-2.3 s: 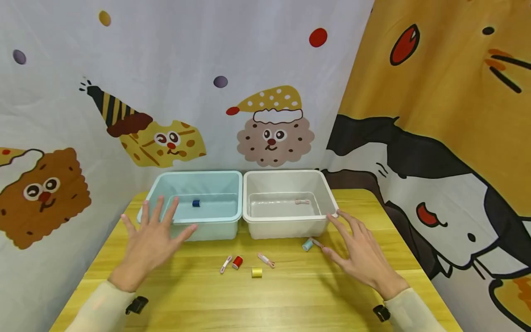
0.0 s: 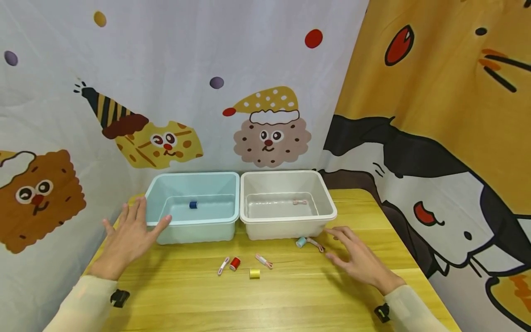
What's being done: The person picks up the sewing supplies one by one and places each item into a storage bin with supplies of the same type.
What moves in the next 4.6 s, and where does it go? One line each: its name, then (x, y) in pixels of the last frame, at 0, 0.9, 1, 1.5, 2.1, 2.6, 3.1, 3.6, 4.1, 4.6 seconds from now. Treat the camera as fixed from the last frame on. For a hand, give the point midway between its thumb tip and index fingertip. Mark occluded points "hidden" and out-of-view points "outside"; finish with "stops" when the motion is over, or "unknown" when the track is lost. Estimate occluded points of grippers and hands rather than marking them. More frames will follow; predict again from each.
right hand: (328, 243) (321, 245) (321, 246) (319, 249) (318, 251) (317, 252) (319, 249) (320, 248) stops

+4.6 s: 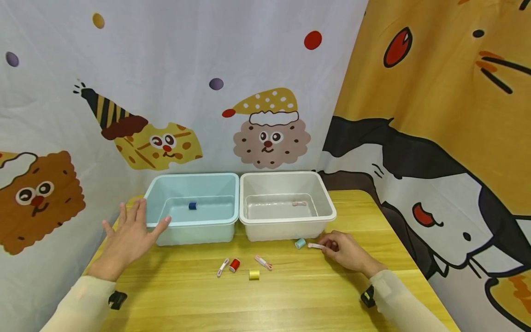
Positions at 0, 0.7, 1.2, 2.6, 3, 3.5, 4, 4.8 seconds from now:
pink and white thread snips: (317, 246) (318, 248) (317, 246) (310, 243) (310, 241) (308, 236) (308, 228) (303, 207)
right hand: (323, 250) (325, 252) (323, 251) (317, 246) (317, 245) (316, 241) (316, 232) (310, 210)

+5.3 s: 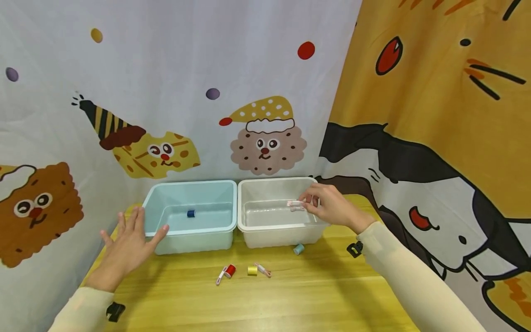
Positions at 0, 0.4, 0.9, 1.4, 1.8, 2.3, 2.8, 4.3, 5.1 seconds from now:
pink and white thread snips: (296, 202) (293, 196) (288, 190) (285, 188) (283, 187) (283, 186) (287, 214) stops
right hand: (303, 204) (300, 196) (294, 191) (290, 189) (289, 188) (288, 187) (289, 186) (294, 197) (303, 210)

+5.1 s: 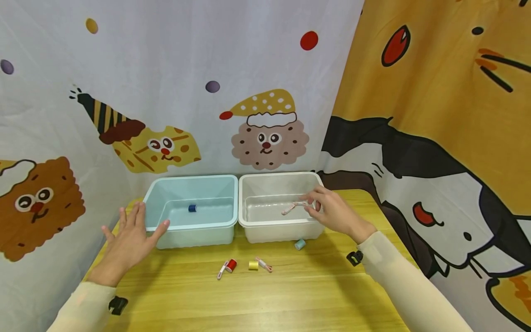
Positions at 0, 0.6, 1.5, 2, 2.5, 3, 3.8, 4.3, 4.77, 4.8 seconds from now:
right hand: (304, 206) (308, 215) (311, 230) (309, 242) (305, 247) (302, 248) (303, 251) (302, 253) stops

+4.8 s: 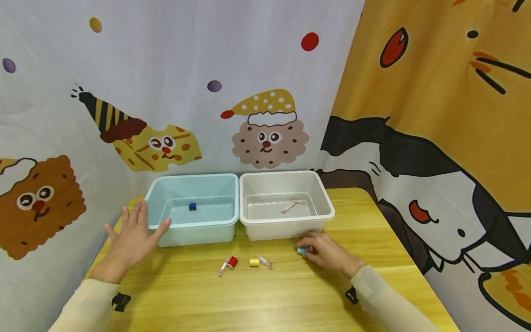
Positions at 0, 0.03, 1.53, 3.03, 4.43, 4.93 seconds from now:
light blue thread spool: (302, 250) (302, 250) (300, 249) (289, 242) (279, 226) (275, 218)
right hand: (301, 253) (301, 253) (299, 252) (289, 245) (279, 229) (274, 221)

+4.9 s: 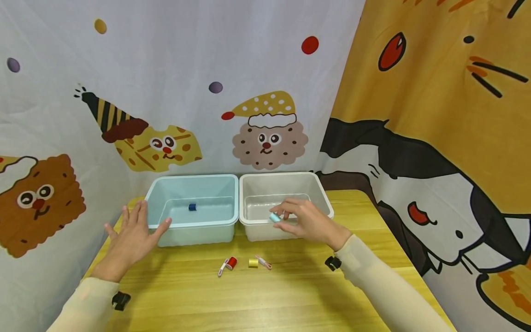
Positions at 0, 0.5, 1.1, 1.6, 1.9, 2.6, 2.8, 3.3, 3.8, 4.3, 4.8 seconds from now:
light blue thread spool: (275, 218) (269, 212) (261, 202) (253, 196) (247, 194) (235, 188) (232, 187) (224, 183) (219, 180) (217, 178) (216, 176)
right hand: (274, 221) (268, 215) (261, 206) (252, 200) (245, 197) (233, 191) (229, 190) (222, 186) (217, 183) (215, 180) (214, 179)

